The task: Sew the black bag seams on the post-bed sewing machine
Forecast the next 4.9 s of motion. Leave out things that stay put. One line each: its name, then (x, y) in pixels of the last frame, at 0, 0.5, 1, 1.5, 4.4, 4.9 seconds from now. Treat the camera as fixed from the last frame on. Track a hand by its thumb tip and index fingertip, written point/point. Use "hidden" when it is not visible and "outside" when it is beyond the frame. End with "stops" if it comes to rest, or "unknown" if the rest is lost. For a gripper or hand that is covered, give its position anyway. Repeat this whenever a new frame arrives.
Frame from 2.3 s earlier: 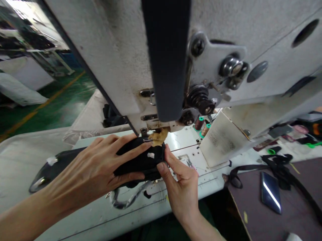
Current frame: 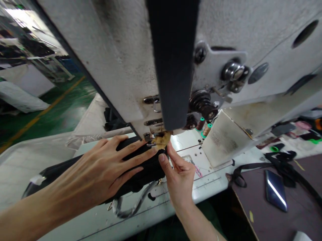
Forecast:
black bag with wrapped handle: (106, 177) (112, 191) (143, 191) (157, 194) (173, 195) (170, 196)
left hand: (137, 165)/(156, 152) (141, 171)/(158, 149) (148, 181)/(157, 150) (160, 183)/(160, 151) (172, 172)/(159, 146) (170, 159)/(161, 143)
right hand: (161, 157)/(167, 144) (163, 157)/(169, 143) (165, 154)/(166, 140) (169, 153)/(166, 143) unknown

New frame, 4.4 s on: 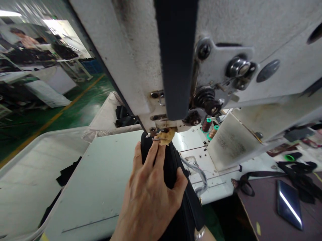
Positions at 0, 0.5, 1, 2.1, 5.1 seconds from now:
black bag with wrapped handle: (174, 191) (171, 192) (170, 178) (166, 170) (151, 200)
pink thread snips: (201, 171) (201, 171) (201, 171) (201, 171) (205, 150)
left hand: (175, 169)/(164, 142) (173, 156)/(165, 140) (177, 183)/(164, 149) (171, 151)/(165, 137) (159, 126)/(165, 127)

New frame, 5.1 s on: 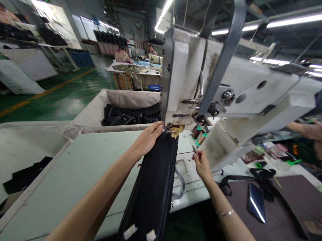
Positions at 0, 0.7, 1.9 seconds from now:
black bag with wrapped handle: (152, 187) (160, 169) (159, 164)
pink thread snips: (196, 152) (180, 158) (196, 160)
left hand: (164, 126)/(167, 128) (169, 182)/(174, 168) (174, 203)/(174, 211)
right hand: (193, 153)/(194, 154) (180, 163)/(179, 154) (180, 156)/(186, 136)

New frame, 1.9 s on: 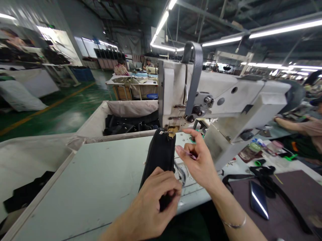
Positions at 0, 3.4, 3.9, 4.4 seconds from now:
pink thread snips: (191, 155) (191, 175) (189, 175) (186, 174)
left hand: (174, 192)/(174, 198) (90, 151)/(88, 144) unknown
right hand: (176, 150)/(181, 135) (184, 176)/(186, 172) unknown

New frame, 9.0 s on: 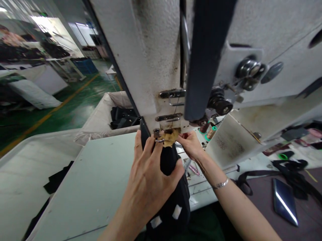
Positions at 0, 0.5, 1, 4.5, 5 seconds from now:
black bag with wrapped handle: (170, 184) (169, 185) (168, 185) (169, 155) (158, 160)
left hand: (177, 158)/(172, 141) (176, 158)/(173, 140) (175, 152)/(173, 139) (159, 160)/(167, 149) (152, 158)/(163, 151)
right hand: (172, 136)/(171, 129) (172, 142)/(172, 139) (180, 139)/(181, 141) (177, 157)/(166, 159) (166, 154)/(175, 151)

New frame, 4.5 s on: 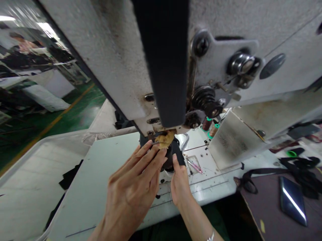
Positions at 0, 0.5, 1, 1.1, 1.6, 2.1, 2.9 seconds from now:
black bag with wrapped handle: (169, 155) (157, 161) (156, 156) (155, 155) (153, 155) (151, 152) (141, 143)
left hand: (157, 161)/(165, 150) (150, 159)/(161, 152) (143, 167)/(161, 159) (142, 166)/(161, 158) (147, 164)/(163, 156) (149, 165)/(165, 157) (150, 158)/(160, 138)
right hand: (177, 157)/(167, 158) (165, 155)/(174, 151) (166, 158)/(172, 145) (166, 158)/(173, 145) (168, 154)/(171, 140) (169, 153)/(170, 140) (157, 153)/(168, 143)

